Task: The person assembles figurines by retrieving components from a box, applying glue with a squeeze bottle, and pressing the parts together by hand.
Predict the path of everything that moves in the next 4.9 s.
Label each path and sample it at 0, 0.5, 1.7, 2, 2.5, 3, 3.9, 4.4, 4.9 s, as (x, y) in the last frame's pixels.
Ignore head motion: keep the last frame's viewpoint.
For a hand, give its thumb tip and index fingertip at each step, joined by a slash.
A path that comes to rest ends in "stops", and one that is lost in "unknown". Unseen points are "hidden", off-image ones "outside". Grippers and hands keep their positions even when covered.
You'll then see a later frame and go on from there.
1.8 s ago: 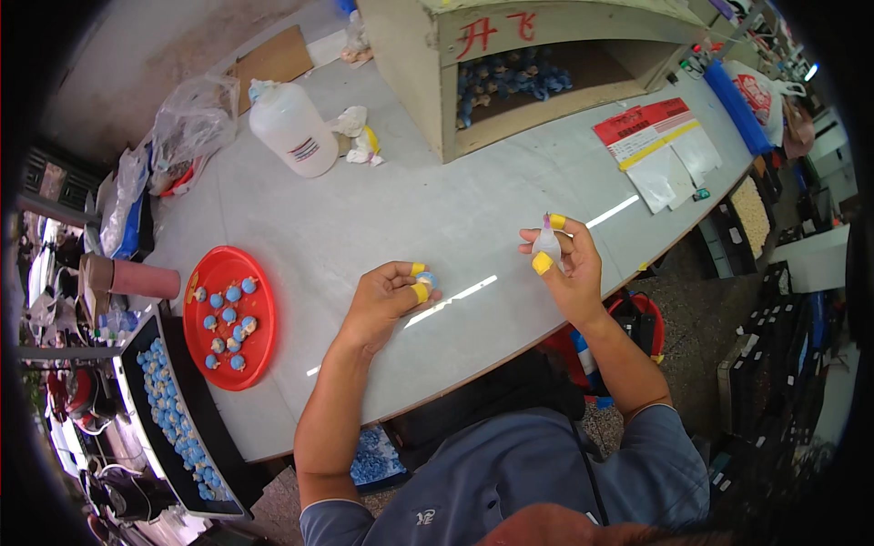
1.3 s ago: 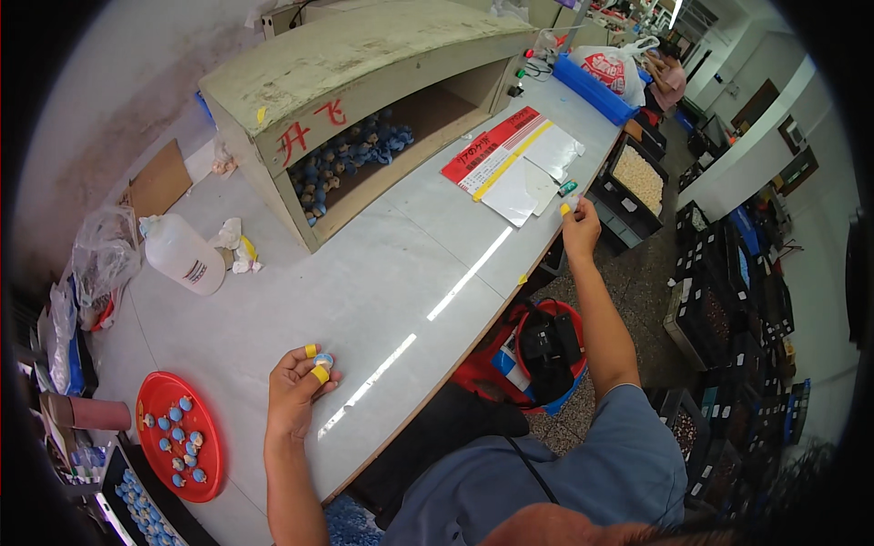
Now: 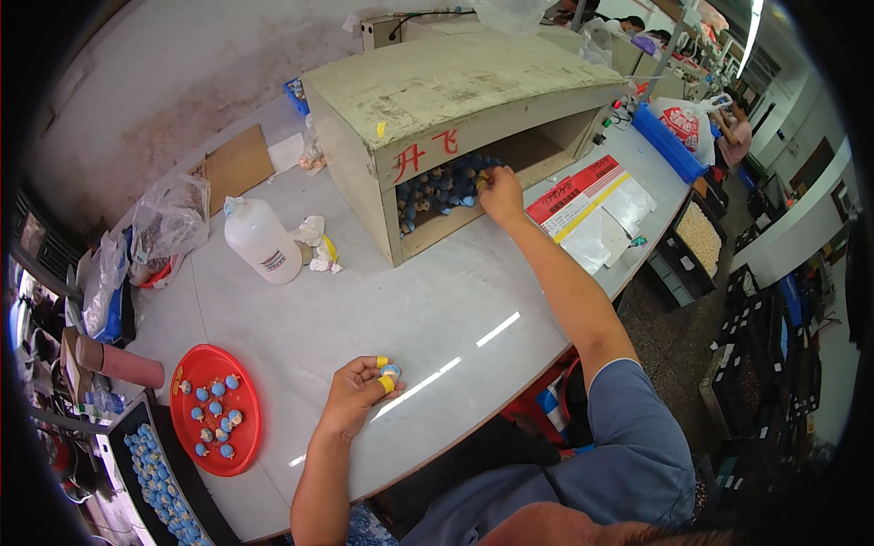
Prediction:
figurine head with blue hair: (391, 373) (384, 370) (375, 359) stops
blue figurine hair piece: (481, 182) (467, 208) (381, 356) stops
left hand: (391, 379)/(390, 362) (389, 374)/(386, 361) (375, 358)/(373, 351) (369, 356)/(370, 350) (366, 353)/(372, 345) (375, 357)/(377, 347) (377, 358)/(379, 350) (379, 359)/(379, 350) (372, 350)/(388, 356)
right hand: (480, 187)/(482, 176) (469, 216)/(467, 201) (395, 362)/(382, 347) (394, 358)/(384, 339) (396, 356)/(389, 336) (392, 360)/(386, 342) (398, 353)/(387, 346) (401, 351)/(388, 345) (386, 355)/(392, 353)

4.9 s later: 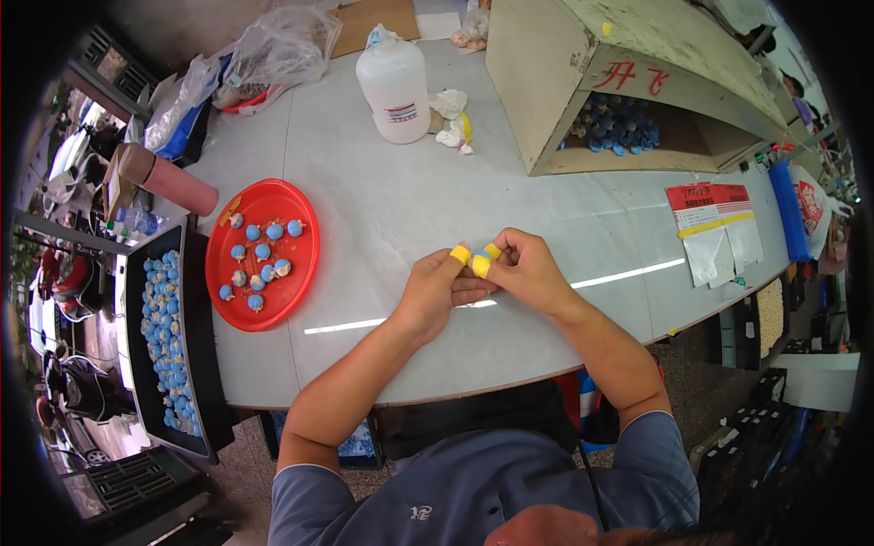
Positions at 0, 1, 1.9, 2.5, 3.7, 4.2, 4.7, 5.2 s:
figurine head with blue hair: (477, 259) (479, 281) (480, 279) (475, 246) (477, 262) (475, 262) (473, 256) (471, 256)
left hand: (474, 248)/(484, 262) (476, 258)/(482, 269) (476, 257)/(482, 269) (463, 244)/(465, 237) (468, 267)/(467, 257) (468, 265)/(466, 255) (464, 260)/(465, 252) (461, 260)/(464, 249)
right hand: (483, 260)/(489, 261) (488, 257)/(495, 265) (488, 255)/(497, 266) (489, 246)/(486, 239) (494, 266)/(486, 258) (494, 265)/(483, 255) stops

